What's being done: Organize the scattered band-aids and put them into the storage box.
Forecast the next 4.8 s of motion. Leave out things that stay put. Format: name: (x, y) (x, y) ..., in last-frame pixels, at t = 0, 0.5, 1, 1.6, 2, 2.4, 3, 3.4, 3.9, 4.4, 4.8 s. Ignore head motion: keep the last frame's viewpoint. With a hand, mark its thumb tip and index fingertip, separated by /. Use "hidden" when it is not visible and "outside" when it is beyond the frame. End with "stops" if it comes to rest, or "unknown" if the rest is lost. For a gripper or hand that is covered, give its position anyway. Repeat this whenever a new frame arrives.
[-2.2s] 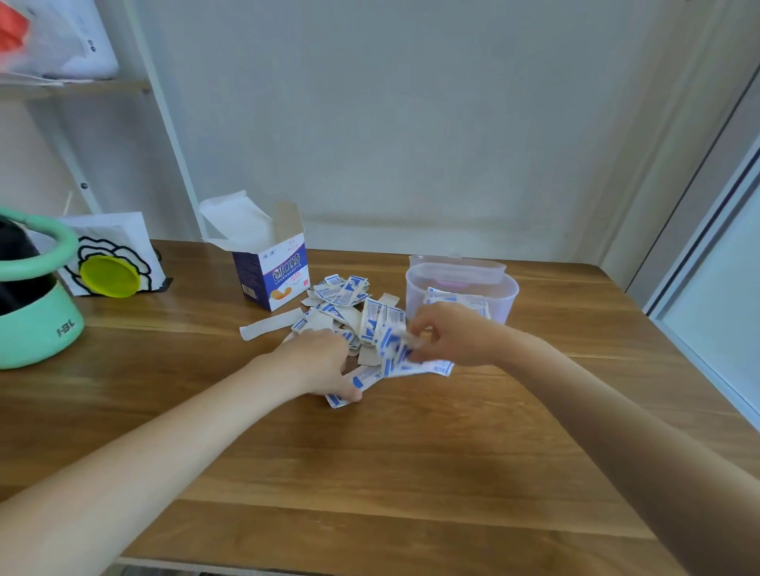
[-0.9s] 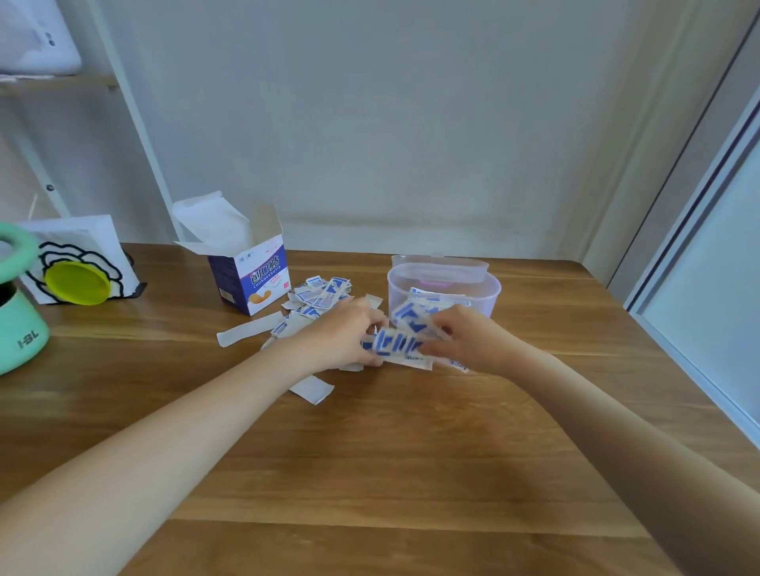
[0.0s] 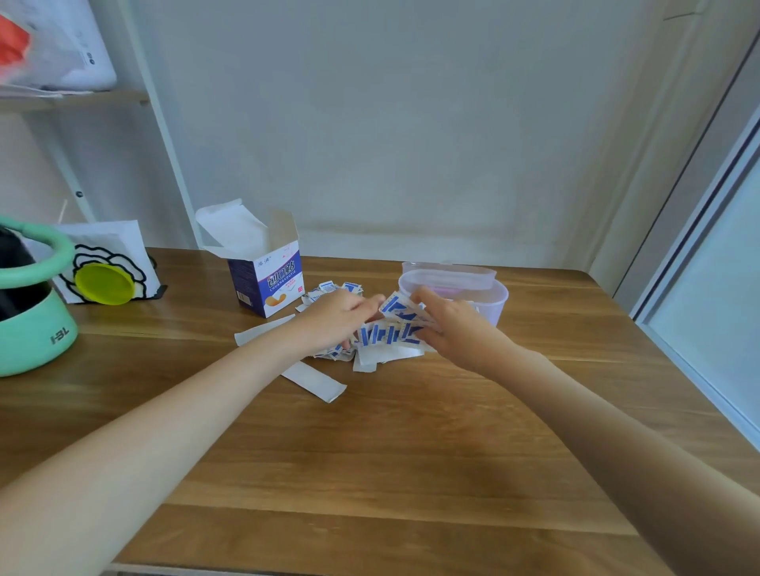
bunch of blue-and-white band-aids: (394, 324) (413, 364) (422, 368) (421, 364) (422, 356) (419, 362) (446, 265) (450, 304) (449, 307) (449, 310) hidden
left hand: (386, 297)/(384, 326) (402, 376)/(390, 364) (410, 379)/(409, 360) (408, 362)/(418, 331) (397, 353)/(404, 345) (393, 352)/(403, 329) (413, 257)/(411, 244) (417, 287)/(416, 282) (430, 282)/(419, 291) (449, 287)/(414, 297) (365, 294)/(359, 313)
right hand: (416, 325)/(406, 302) (432, 362)/(421, 343) (445, 366)/(443, 364) (438, 359)/(431, 353) (449, 353)/(442, 356) (446, 361)/(436, 359) (479, 257)/(484, 247) (482, 296)/(473, 293) (464, 282)/(474, 300) (454, 277)/(469, 302) (393, 326)/(393, 328)

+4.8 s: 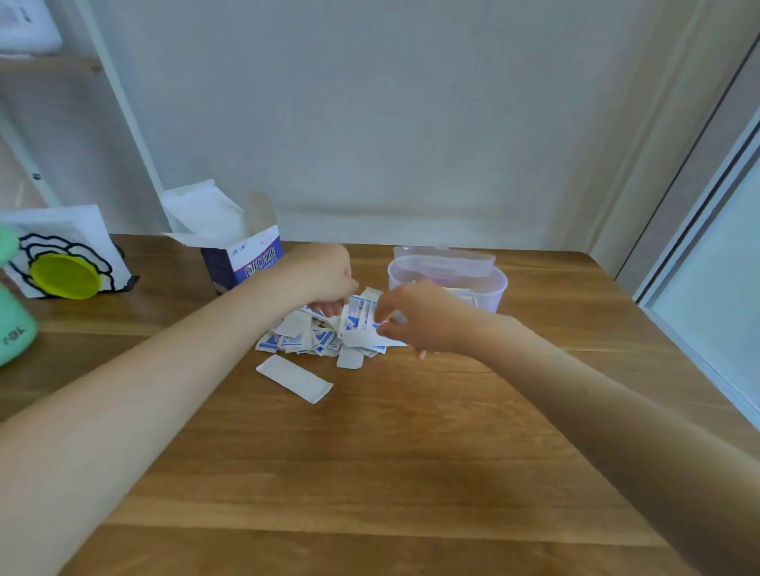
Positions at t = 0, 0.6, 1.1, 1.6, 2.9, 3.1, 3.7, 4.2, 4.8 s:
bunch of blue-and-white band-aids: hidden (397, 341) (385, 359) (380, 379) (399, 370) (393, 373) (389, 363) (397, 354) (412, 365)
left hand: (352, 284)/(345, 305) (339, 337)/(356, 360) (332, 311)/(355, 313) (348, 353)/(347, 325) (374, 377)/(371, 350) (368, 382)/(375, 359) (368, 387)/(362, 350) (372, 371)/(370, 334) (399, 371)/(399, 360)
right hand: (382, 320)/(382, 320) (375, 343)/(397, 342) (380, 344)/(386, 345) (382, 376)/(347, 352) (406, 389)/(394, 358) (399, 386)/(370, 345) (400, 385)/(386, 350) (413, 351)/(420, 347) (436, 364)/(440, 361)

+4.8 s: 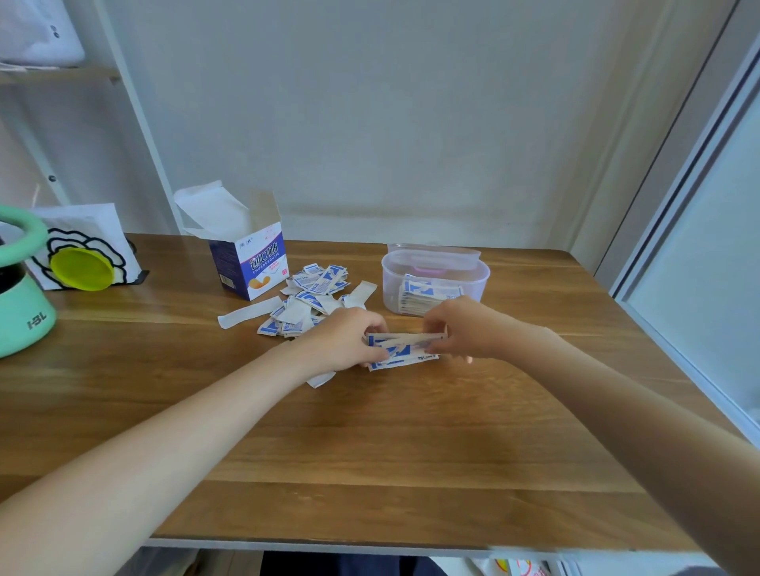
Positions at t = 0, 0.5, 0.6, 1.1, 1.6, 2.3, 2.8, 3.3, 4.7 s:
bunch of blue-and-white band-aids: (404, 344) (402, 336) (401, 337) (427, 236) (432, 275) (430, 283) (433, 288) (433, 288) hidden
white-backed wrapped band-aid: (318, 376) (318, 376) (318, 376) (318, 376) (318, 376) (318, 376) (318, 376) (304, 363) (360, 343)
blue-printed wrapped band-aid: (404, 359) (404, 359) (404, 359) (404, 359) (404, 359) (404, 359) (404, 359) (401, 357) (423, 363)
left hand: (392, 350)/(392, 341) (376, 326)/(378, 343) (376, 327)/(373, 347) (393, 226)/(391, 219) (400, 256)/(407, 254) (425, 265)/(417, 258) (426, 259)/(422, 257) (309, 366)/(324, 350) (369, 327)/(367, 314)
right hand: (425, 345)/(429, 342) (421, 329)/(420, 332) (418, 328)/(413, 329) (456, 231)/(462, 221) (470, 258)/(458, 259) (444, 269)/(445, 276) (443, 255)/(440, 255) (390, 359)/(379, 340) (412, 366)/(380, 333)

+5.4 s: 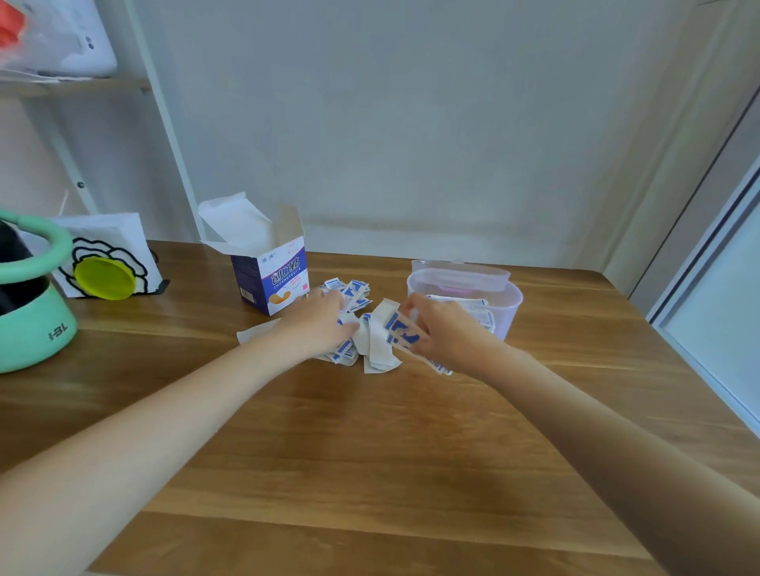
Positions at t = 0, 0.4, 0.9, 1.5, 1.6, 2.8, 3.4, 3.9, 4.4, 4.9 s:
bunch of blue-and-white band-aids: (416, 342) (397, 350) (413, 329) (425, 342) (425, 342) (336, 368) (388, 320) (429, 329) (440, 363) (433, 354)
left hand: (357, 318)/(345, 305) (385, 368)/(371, 350) (353, 357)/(392, 337) (388, 360)/(392, 355) (387, 360)/(391, 358) (329, 374)/(334, 352) (367, 328)/(345, 340) (400, 333)/(402, 339) (424, 361)/(422, 357) (408, 342)/(430, 331)
right hand: (405, 338)/(404, 313) (399, 351)/(391, 355) (419, 325)/(409, 338) (425, 334)/(418, 353) (425, 330)/(422, 348) (339, 359)/(333, 354) (382, 310)/(384, 312) (430, 313)/(427, 322) (456, 360)/(458, 353) (460, 353)/(437, 341)

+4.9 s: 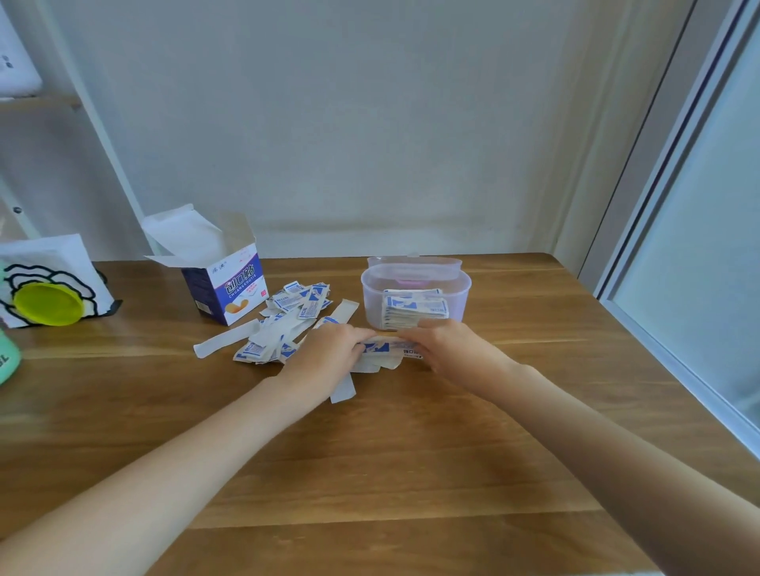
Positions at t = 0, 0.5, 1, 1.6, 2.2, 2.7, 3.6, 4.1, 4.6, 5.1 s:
bunch of blue-and-white band-aids: (389, 346) (410, 263) (410, 290) (415, 292) hidden hidden hidden hidden hidden hidden
bunch of blue-and-white band-aids: hidden hidden hidden hidden (362, 327) (364, 299) (330, 337) (335, 300) (344, 339) (355, 340)
left hand: (364, 337)/(386, 323) (380, 251)/(378, 250) (385, 271)/(384, 270) (342, 280)/(345, 292) (344, 321)/(349, 307) (323, 322)/(323, 318) (301, 321)/(304, 320) (338, 339)/(330, 336) (333, 308)/(342, 313) (321, 346)/(343, 330)
right hand: (416, 342)/(393, 332) (444, 255)/(440, 253) (450, 277)/(442, 278) (346, 335)/(363, 332) (367, 313)/(350, 304) (360, 298)/(357, 312) (329, 346)/(341, 343) (337, 293)/(334, 298) (345, 319)/(340, 320) (371, 331)/(337, 313)

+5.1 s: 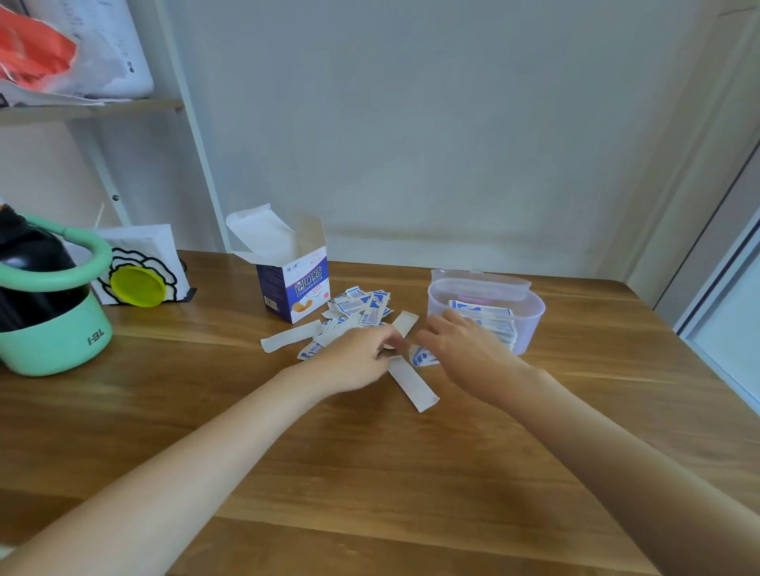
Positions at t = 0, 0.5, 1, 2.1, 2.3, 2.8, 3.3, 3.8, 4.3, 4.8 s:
bunch of blue-and-white band-aids: (420, 354) (454, 358) (446, 353) (427, 366) (424, 369) (440, 308) (483, 312) (486, 312) (482, 313) (479, 313)
white-backed wrapped band-aid: (412, 384) (415, 383) (404, 357) hidden hidden hidden hidden hidden hidden hidden
white-backed wrapped band-aid: (292, 336) (292, 336) (292, 336) (292, 336) (292, 336) (292, 336) (292, 336) (292, 336) (315, 344) (340, 353)
left hand: (386, 356)/(408, 341) (403, 369)/(416, 357) (407, 376)/(396, 369) (402, 359)/(411, 344) (397, 358)/(417, 333) (407, 303)/(408, 302) (455, 285)/(454, 287) (448, 276)/(449, 296) (392, 258)/(387, 278) (352, 376)/(362, 343)
right hand: (437, 346)/(404, 324) (449, 347)/(441, 341) (433, 344)/(429, 346) (443, 362)/(431, 352) (448, 364)/(426, 351) (474, 301)/(464, 299) (525, 304)/(514, 304) (529, 300)/(527, 307) (441, 264)/(448, 286) (375, 354)/(378, 359)

